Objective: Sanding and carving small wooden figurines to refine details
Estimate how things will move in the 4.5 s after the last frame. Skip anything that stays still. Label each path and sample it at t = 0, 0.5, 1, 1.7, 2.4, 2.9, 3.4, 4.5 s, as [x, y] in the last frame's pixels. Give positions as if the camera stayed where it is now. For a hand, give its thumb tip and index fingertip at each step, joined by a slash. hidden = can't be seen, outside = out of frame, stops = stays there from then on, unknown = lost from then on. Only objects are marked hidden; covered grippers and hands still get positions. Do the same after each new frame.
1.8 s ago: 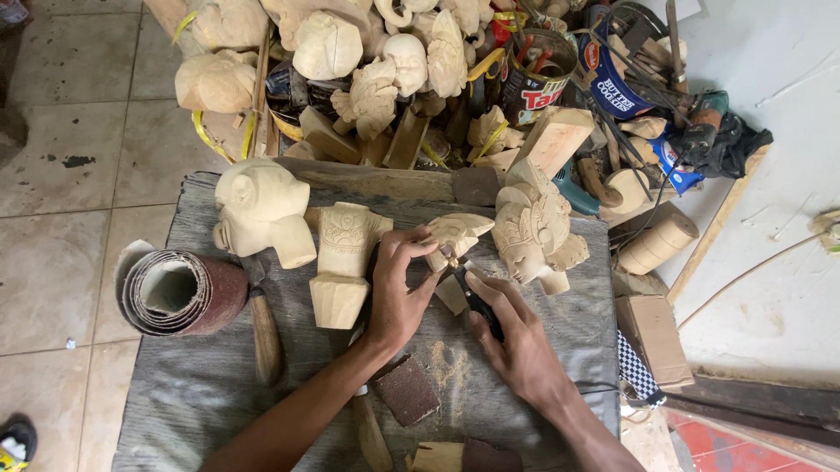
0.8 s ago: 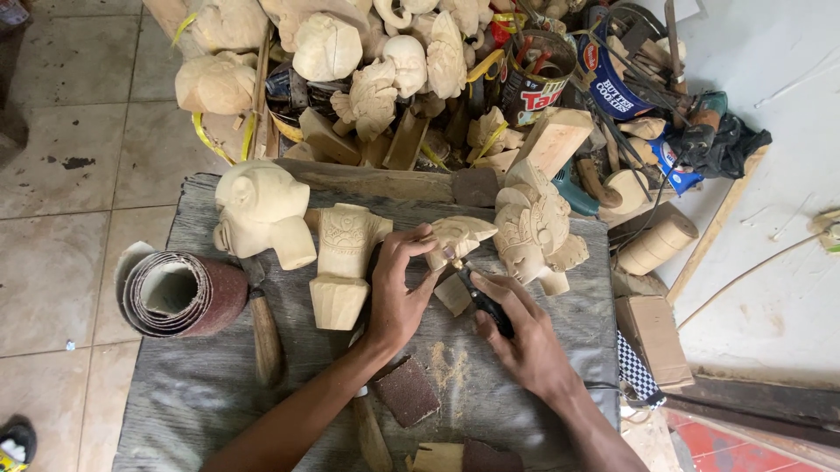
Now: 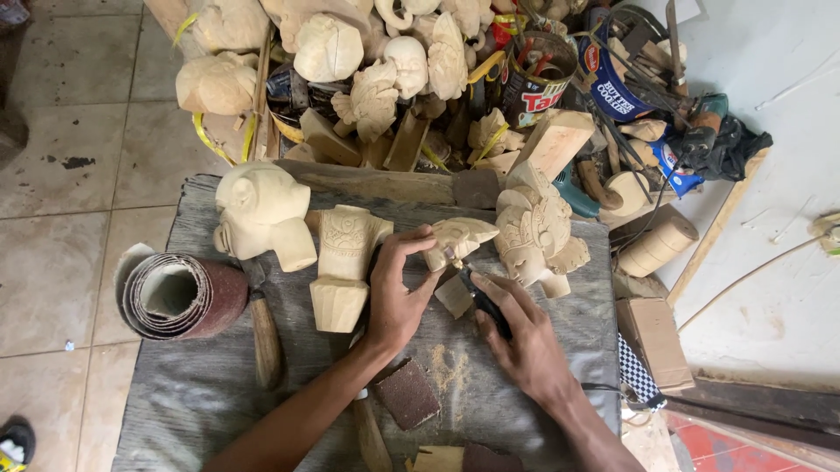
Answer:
small carved wooden head figurine: [458, 240] [456, 239] [458, 241] [452, 239] [446, 262] [447, 260] [443, 253] [445, 251]
left hand: [443, 267]/[432, 240] [448, 266]/[427, 236] [450, 268]/[429, 235] [456, 271]/[429, 234] [457, 285]/[429, 240] [462, 285]/[432, 243] [452, 272]/[435, 238] [452, 268]/[436, 233]

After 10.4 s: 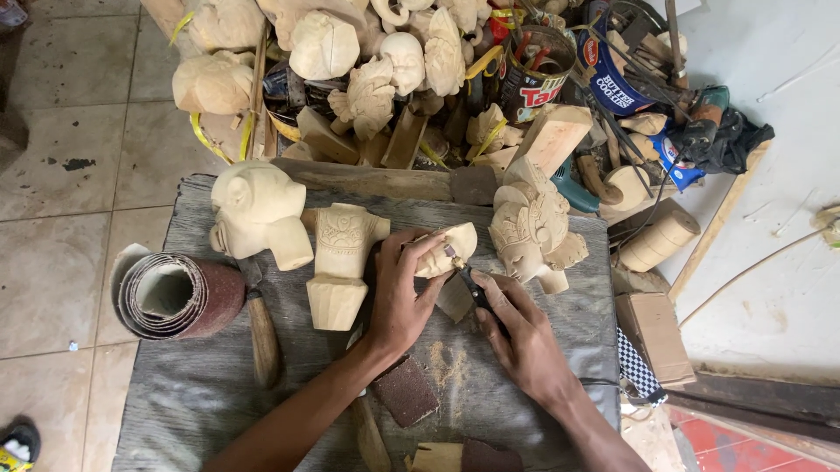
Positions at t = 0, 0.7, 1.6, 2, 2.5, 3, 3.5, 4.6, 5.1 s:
small carved wooden head figurine: [445, 250] [444, 250] [442, 250] [445, 267] [428, 251] [432, 243] stops
black rotary sanding tool: [476, 291] [478, 290] [488, 291] [517, 295] [484, 284] [463, 277] [456, 275] [453, 263] [449, 262]
left hand: [450, 268]/[439, 233] [448, 269]/[439, 231] [451, 272]/[428, 234] [464, 288]/[436, 245] [448, 265]/[422, 229] [443, 263]/[423, 220] stops
right hand: [480, 312]/[475, 272] [482, 312]/[476, 271] [482, 311]/[484, 269] [507, 302]/[517, 278] [486, 296]/[488, 264] [462, 291]/[457, 264] [466, 293]/[455, 261] [465, 285]/[457, 256] [462, 293]/[451, 262]

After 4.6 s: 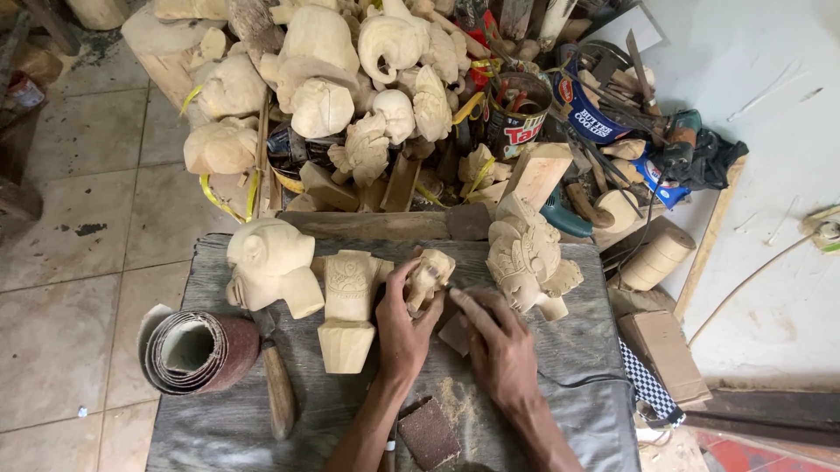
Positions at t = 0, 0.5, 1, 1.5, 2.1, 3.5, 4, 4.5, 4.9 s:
right hand: [468, 317]/[457, 290] [465, 325]/[453, 296] [470, 316]/[461, 287] [465, 322]/[457, 293] [462, 325]/[456, 293] [468, 334]/[453, 306] [474, 330]/[466, 301] [475, 332]/[465, 301] [471, 336]/[460, 306]

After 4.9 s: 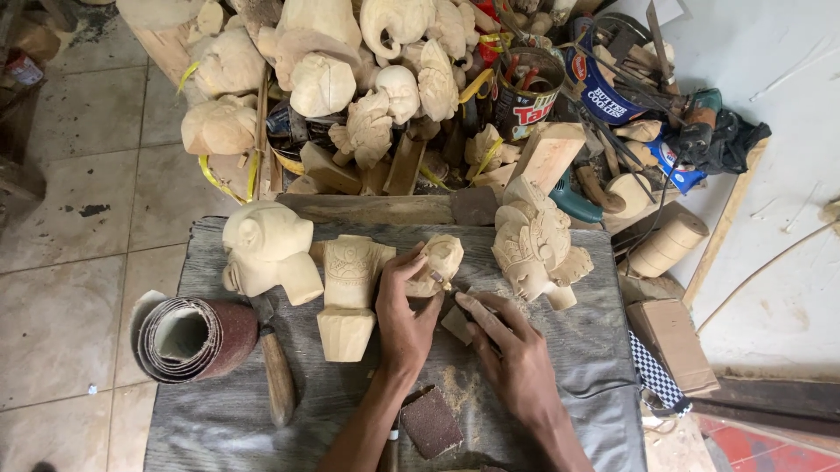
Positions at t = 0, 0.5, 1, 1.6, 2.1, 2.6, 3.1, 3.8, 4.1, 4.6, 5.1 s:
small carved wooden head figurine: [434, 265] [436, 266] [439, 263] [439, 263] [440, 269] [447, 281] [441, 322] [425, 323] [430, 321] stops
black rotary sanding tool: [459, 298] [470, 293] [471, 291] [468, 293] [489, 300] [520, 309] [500, 305] [469, 317] stops
left hand: [446, 284]/[426, 259] [443, 280]/[429, 257] [440, 293]/[437, 261] [439, 284]/[437, 261] [444, 283]/[437, 257] [462, 297]/[424, 256] [439, 329]/[415, 279] [455, 346]/[412, 281] [456, 340]/[417, 277] [455, 340]/[423, 277] [457, 344]/[427, 276]
right hand: [473, 326]/[462, 294] [479, 321]/[473, 289] [483, 321]/[475, 290] [484, 324]/[472, 293] [497, 315]/[488, 287] [510, 315]/[514, 293] [518, 315]/[505, 300] [481, 330]/[462, 313] [485, 333]/[466, 312] [486, 334]/[472, 312] [481, 341]/[466, 319]

